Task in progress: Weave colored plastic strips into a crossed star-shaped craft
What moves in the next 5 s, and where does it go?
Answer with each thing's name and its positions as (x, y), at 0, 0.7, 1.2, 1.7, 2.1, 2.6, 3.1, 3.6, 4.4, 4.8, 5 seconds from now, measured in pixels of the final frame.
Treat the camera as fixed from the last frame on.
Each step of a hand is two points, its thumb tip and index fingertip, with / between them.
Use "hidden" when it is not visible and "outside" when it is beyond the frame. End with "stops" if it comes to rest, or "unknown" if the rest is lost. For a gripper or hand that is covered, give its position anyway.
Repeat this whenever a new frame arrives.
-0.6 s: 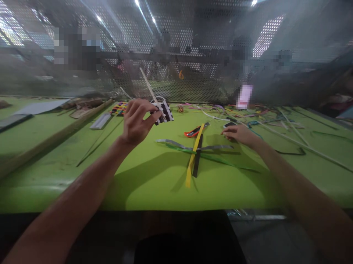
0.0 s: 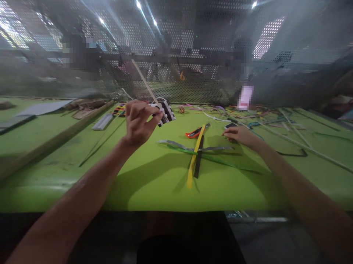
black-and-white woven fan on a stick: (164, 113) (163, 112) (164, 114) (154, 119) (155, 122) (155, 126) (145, 122) (142, 122) (143, 125) stops
left hand: (160, 115)/(158, 116) (161, 113)/(159, 117) (159, 114)/(163, 115) (152, 117)/(155, 115) (151, 122)/(155, 123) (154, 127)/(154, 128) (145, 123)/(144, 123) (145, 128)/(144, 117) (146, 126)/(141, 127) (149, 126)/(143, 126) (150, 128)/(146, 127)
right hand: (223, 136)/(223, 137) (223, 136)/(223, 137) (222, 136)/(223, 137) (245, 120)/(244, 122) (243, 128)/(242, 127) (253, 129)/(250, 130) (266, 113)/(265, 115) (256, 126)/(257, 123) (251, 123)/(253, 124) stops

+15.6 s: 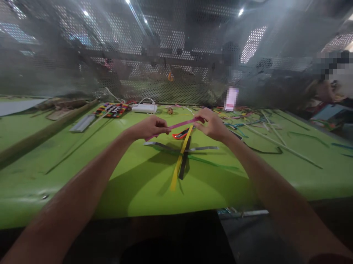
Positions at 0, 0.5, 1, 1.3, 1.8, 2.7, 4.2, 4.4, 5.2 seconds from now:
pink plastic strip: (176, 126) (179, 126) (179, 123) (179, 121) (176, 122) (186, 104) (180, 131) (181, 128) (169, 123)
left hand: (173, 133)/(164, 135) (164, 131)/(160, 134) (161, 125)/(156, 126) (159, 122)/(154, 124) (152, 120)/(147, 122) (167, 122)/(161, 124) (188, 139)/(179, 143) (189, 137)/(180, 141) (185, 128)/(179, 130)
right hand: (193, 123)/(192, 123) (195, 124)/(200, 128) (203, 124)/(208, 126) (205, 124)/(206, 125) (203, 127)/(206, 129) (188, 128)/(194, 130) (182, 144)/(185, 148) (179, 142)/(185, 145) (175, 137)/(184, 143)

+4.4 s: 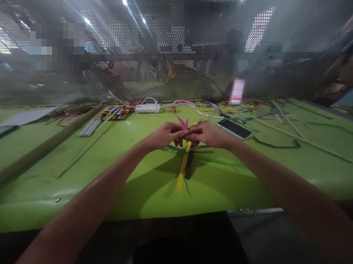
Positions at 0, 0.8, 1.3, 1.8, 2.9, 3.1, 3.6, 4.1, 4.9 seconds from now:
pink plastic strip: (184, 125) (172, 121) (173, 118) (172, 120) (174, 121) (170, 120) (173, 122) (175, 123) (183, 126)
left hand: (194, 135)/(185, 139) (189, 125)/(183, 127) (190, 122)/(181, 124) (192, 124)/(182, 127) (192, 121)/(179, 130) (189, 118)/(179, 124) (189, 121)/(180, 122) (189, 125)/(180, 123) (185, 124)/(184, 131)
right hand: (184, 140)/(190, 143) (179, 135)/(189, 141) (183, 136)/(192, 142) (177, 134)/(190, 142) (183, 135)/(192, 143) (184, 134)/(192, 141) (185, 132)/(191, 138) (185, 126)/(194, 134) (189, 123)/(190, 129)

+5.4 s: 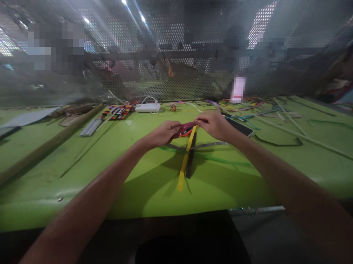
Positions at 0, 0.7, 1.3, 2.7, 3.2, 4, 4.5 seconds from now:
pink plastic strip: (186, 126) (187, 127) (189, 128) (191, 122) (191, 120) stops
left hand: (188, 128)/(180, 135) (184, 128)/(179, 135) (183, 131)/(181, 138) (187, 129)/(184, 129) (189, 128)/(184, 126) (182, 128)/(182, 118) (179, 129)/(181, 133)
right hand: (192, 122)/(194, 127) (192, 122)/(194, 127) (194, 122)/(195, 127) (196, 115)/(204, 123) (197, 113)/(203, 119) (195, 108)/(203, 117) (192, 114)/(199, 116)

